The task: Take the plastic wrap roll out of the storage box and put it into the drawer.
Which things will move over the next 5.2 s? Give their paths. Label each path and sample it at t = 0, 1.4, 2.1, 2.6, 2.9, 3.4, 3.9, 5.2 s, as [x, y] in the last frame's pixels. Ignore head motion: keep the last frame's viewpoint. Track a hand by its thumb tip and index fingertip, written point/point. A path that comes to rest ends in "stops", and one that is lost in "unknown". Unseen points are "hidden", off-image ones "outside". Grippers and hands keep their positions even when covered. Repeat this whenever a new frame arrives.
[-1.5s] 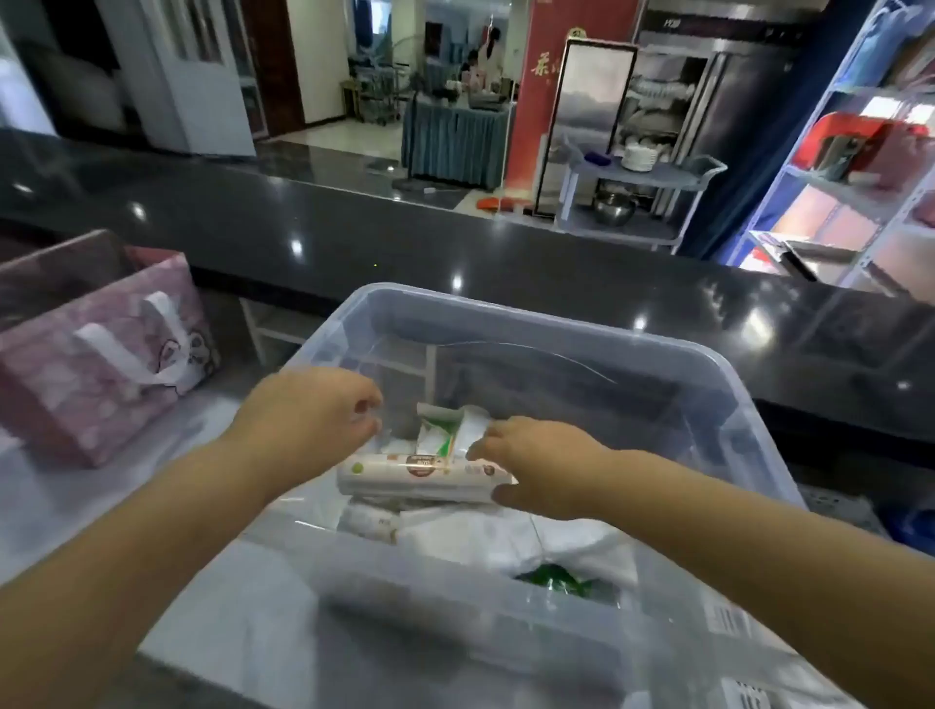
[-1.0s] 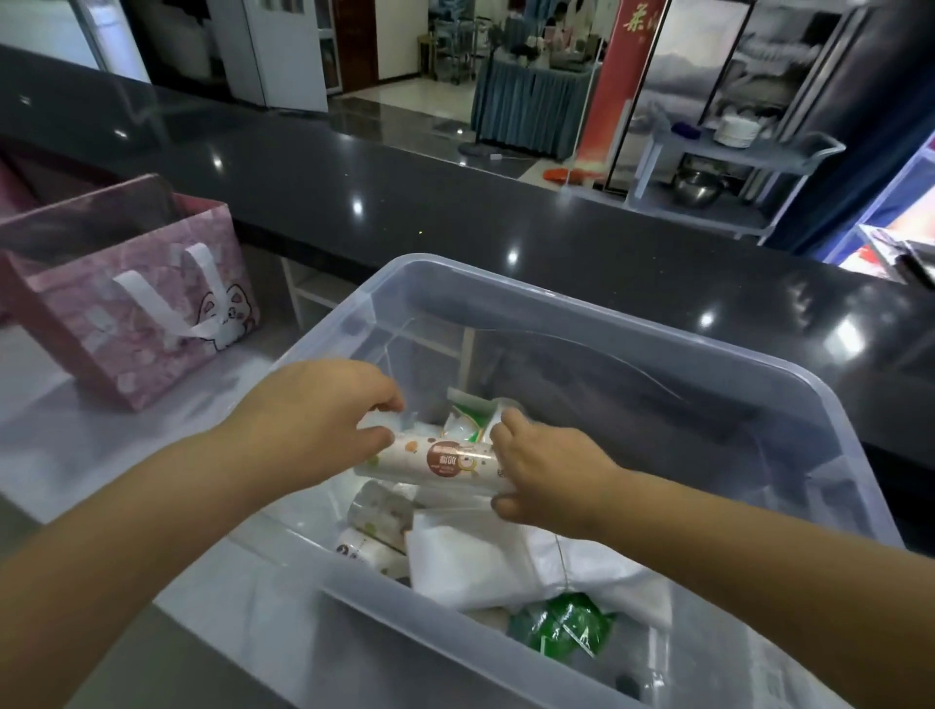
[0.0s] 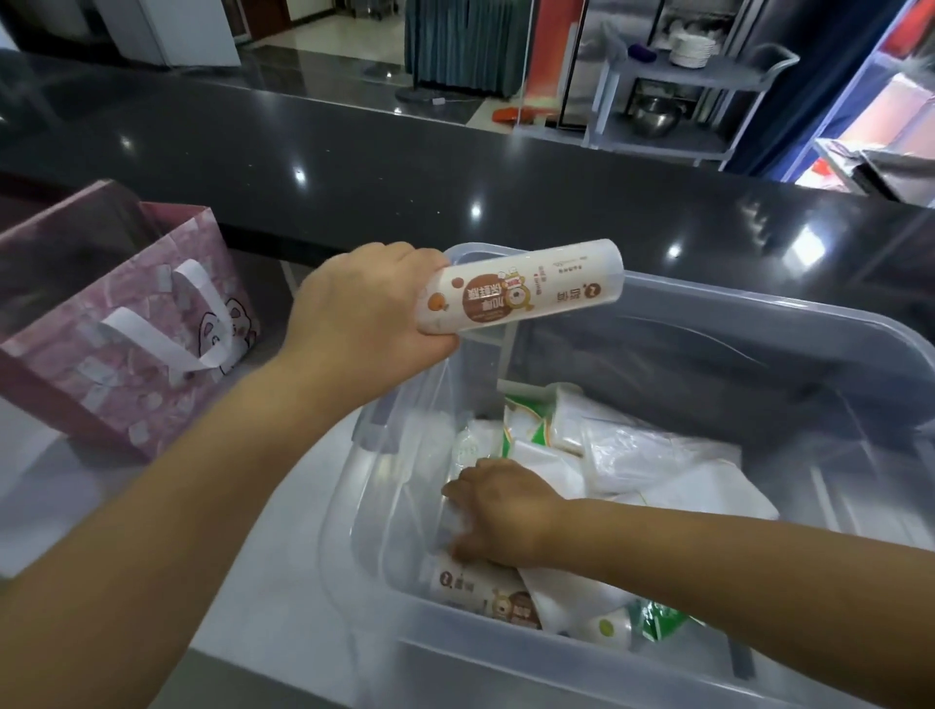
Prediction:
labeled plastic wrap roll: [508, 289] hidden outside outside outside outside outside outside
labeled plastic wrap roll: [511, 567] outside outside outside outside outside outside outside
left hand: [454, 330]/[442, 272] outside outside outside outside outside outside outside

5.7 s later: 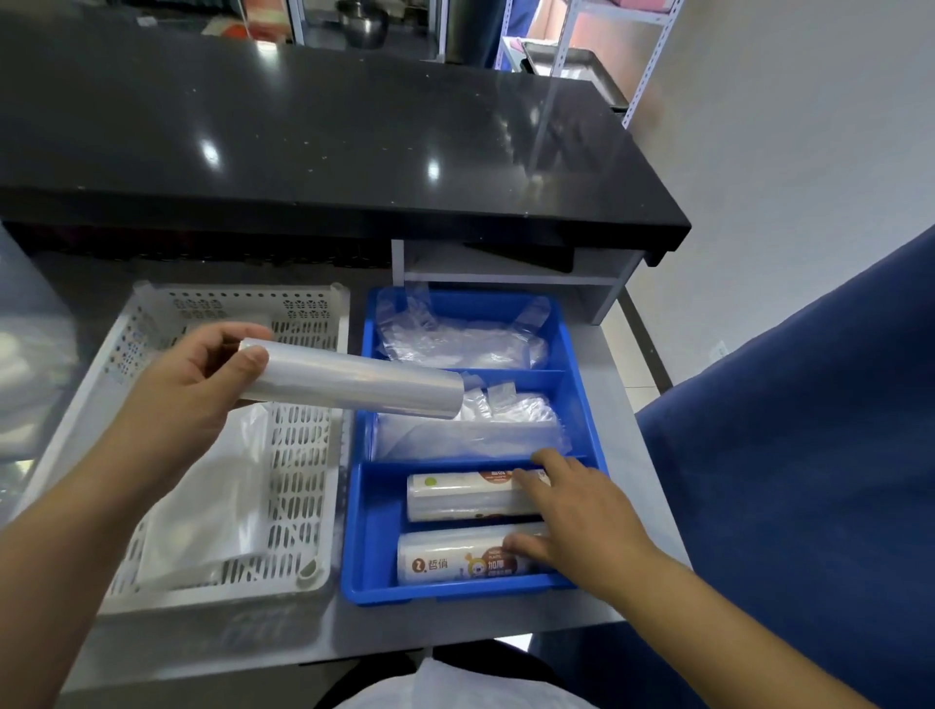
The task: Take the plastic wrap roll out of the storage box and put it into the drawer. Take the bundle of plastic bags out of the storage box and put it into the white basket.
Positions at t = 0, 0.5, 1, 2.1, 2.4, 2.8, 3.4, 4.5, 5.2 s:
clear unlabeled plastic wrap roll: [351, 380] [446, 438] [499, 516] [442, 524] stops
left hand: [256, 345]/[272, 333] [360, 414]/[373, 397] [423, 510]/[438, 473] outside outside outside outside outside outside
right hand: [499, 534]/[508, 466] [578, 473]/[586, 465] [547, 552]/[545, 488] [104, 544]/[130, 501] outside outside outside outside outside

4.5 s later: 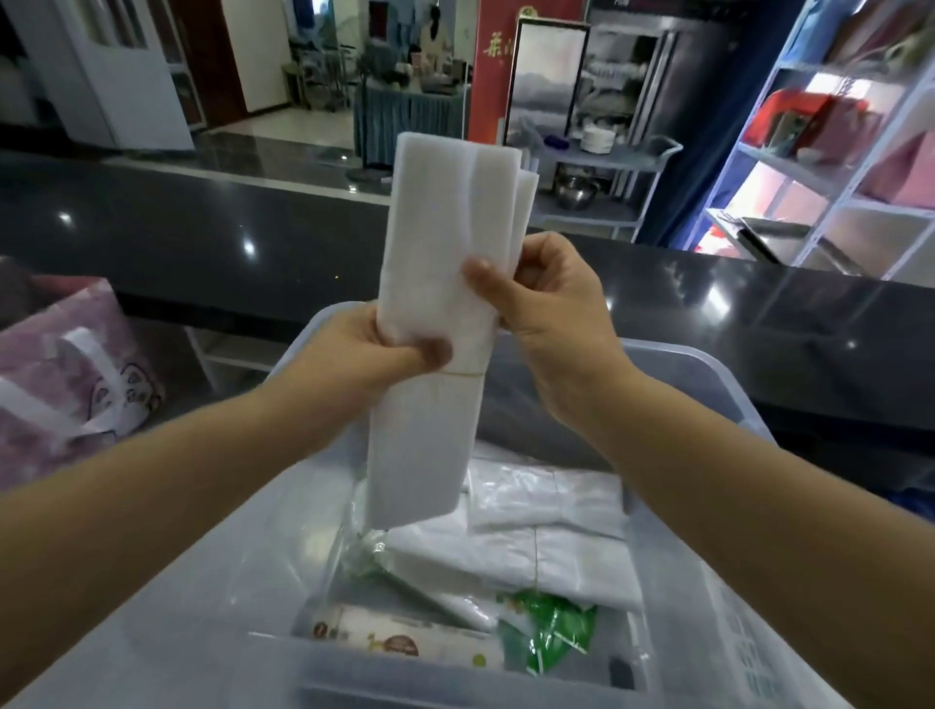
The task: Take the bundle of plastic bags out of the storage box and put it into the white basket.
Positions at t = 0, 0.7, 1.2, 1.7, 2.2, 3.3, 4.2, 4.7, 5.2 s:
banded bundle of white plastic bags: [438, 336] [345, 278] [364, 290] [539, 295] outside [794, 631] [725, 607] [740, 608] [765, 610]
banded bundle of white plastic bags: [519, 556] [445, 550] [446, 524] [700, 404] outside outside outside stops
loose stack of folded plastic bags: [824, 660] [824, 660] [824, 660] [824, 660] [824, 660] [824, 660] [811, 650] [821, 641] [888, 583]
left hand: [451, 351]/[450, 328] [360, 285]/[353, 262] [374, 297]/[373, 275] [551, 304]/[556, 284] outside [805, 570]/[784, 546] [740, 550]/[686, 515] [753, 548]/[725, 540] [789, 559]/[751, 534]
right hand: [469, 268]/[500, 264] [420, 533]/[404, 476] [429, 490]/[435, 454] [715, 288]/[740, 275] outside [865, 580]/[851, 556] [838, 676]/[765, 637] [824, 622]/[803, 621] [906, 560]/[899, 571]

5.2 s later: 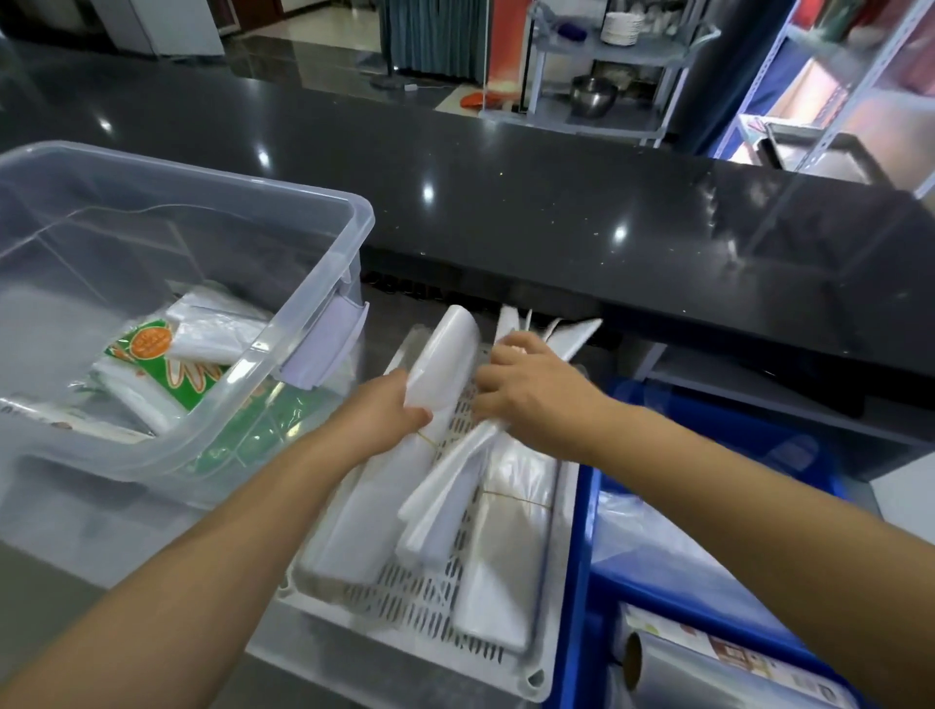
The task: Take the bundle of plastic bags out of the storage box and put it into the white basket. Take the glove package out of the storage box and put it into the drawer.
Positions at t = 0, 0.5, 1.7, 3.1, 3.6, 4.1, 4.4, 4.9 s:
banded bundle of white plastic bags: [402, 453] [403, 497] [399, 552] [422, 489] [403, 498] stops
banded bundle of white plastic bags: [511, 519] [511, 519] [505, 511] [482, 601] [482, 601] [482, 601] [482, 601] hidden
loose stack of folded plastic bags: [482, 431] [494, 468] [416, 459] [466, 500] [466, 498] [435, 538] stops
left hand: [427, 409]/[413, 388] [461, 433]/[448, 426] [358, 473]/[361, 471] [409, 498]/[399, 485] [376, 515]/[392, 467] [308, 428]/[313, 423] outside outside
right hand: [503, 411]/[483, 417] [509, 443]/[495, 445] [478, 563]/[441, 549] [496, 500]/[480, 464] [459, 514]/[457, 470] [416, 446]/[443, 454] [169, 399]/[197, 441] [37, 334]/[71, 365]

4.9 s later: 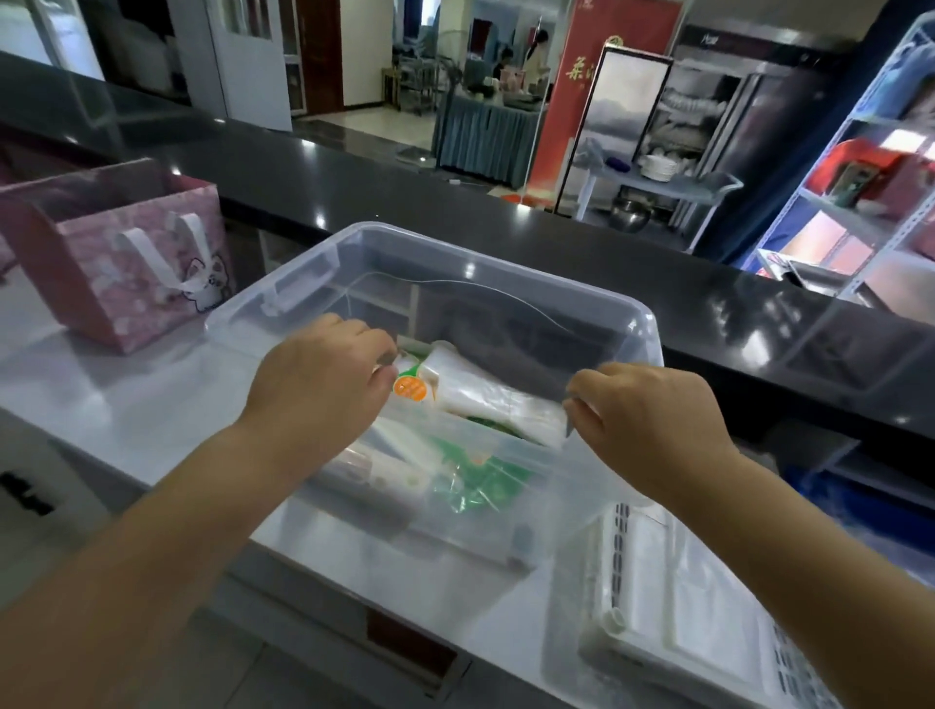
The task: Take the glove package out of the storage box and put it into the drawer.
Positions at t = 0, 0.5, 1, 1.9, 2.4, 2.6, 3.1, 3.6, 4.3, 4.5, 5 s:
green disposable glove package: [453, 439] [453, 439] [472, 485] [450, 316] [418, 252] [415, 268] [424, 270] [525, 230] [711, 219] [813, 359] [873, 554]
green disposable glove package: hidden hidden hidden [417, 341] [433, 392] [424, 407] [402, 326] [424, 214] [721, 328] outside outside
left hand: [383, 365]/[384, 359] [346, 279]/[347, 278] [340, 274]/[353, 271] [415, 231]/[421, 241] [346, 179]/[354, 166] [330, 196]/[340, 183] [341, 189]/[352, 183] [400, 176]/[429, 205] [633, 228]/[643, 231] [869, 424]/[893, 443] outside
right hand: [581, 392]/[596, 416] [434, 343]/[439, 347] [395, 399]/[406, 394] [408, 274]/[421, 288] [395, 392]/[408, 381] [383, 422]/[396, 388] [418, 280]/[428, 293] [388, 222]/[393, 229] [712, 329]/[733, 275] outside outside

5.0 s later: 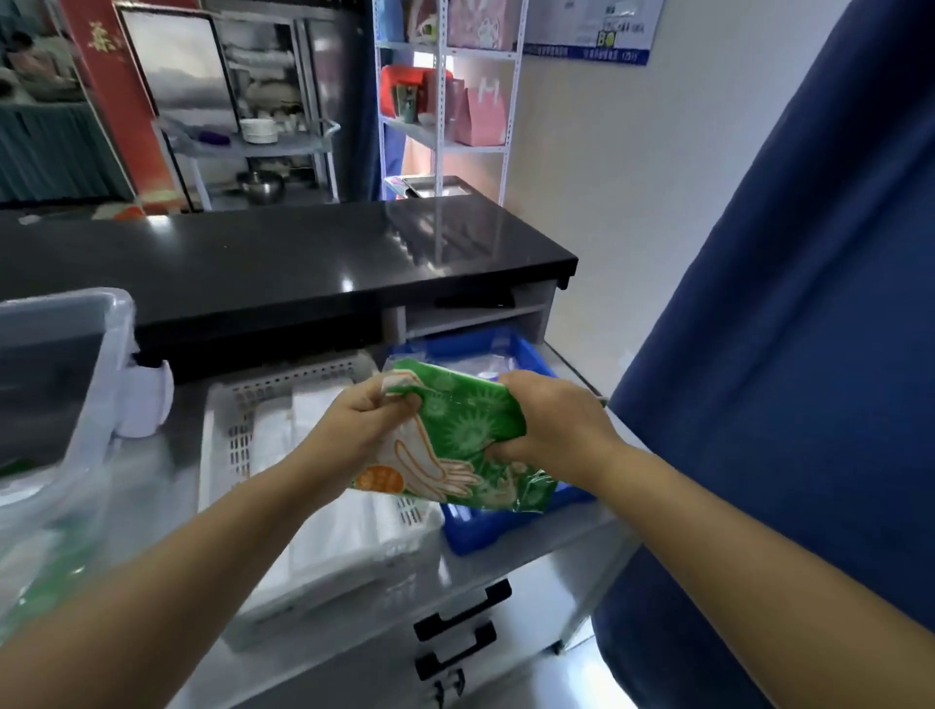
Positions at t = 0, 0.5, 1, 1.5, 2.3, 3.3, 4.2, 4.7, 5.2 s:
green disposable glove package: [460, 373] [543, 298] [531, 280] [526, 283] [466, 282] [435, 337] [457, 321] stops
green disposable glove package: [456, 439] [543, 323] [548, 298] [548, 294] [488, 287] [465, 345] [481, 307] stops
crumpled bunch of clear plastic gloves: [475, 363] [475, 363] [473, 358] [482, 367] [462, 340] [478, 373] [479, 335] [474, 366] [469, 356]
left hand: [417, 401]/[435, 399] [433, 360]/[433, 343] [467, 375]/[458, 352] [469, 393]/[455, 372] [410, 394]/[420, 371] [428, 434]/[439, 407] [465, 351]/[456, 348] [433, 380]/[434, 384] [431, 393]/[411, 353]
right hand: [486, 447]/[501, 395] [554, 335]/[567, 308] [562, 315]/[573, 291] [559, 316]/[564, 287] [494, 309]/[500, 282] [462, 366]/[449, 333] [498, 347]/[491, 336] [493, 376]/[489, 369] [503, 358]/[491, 329]

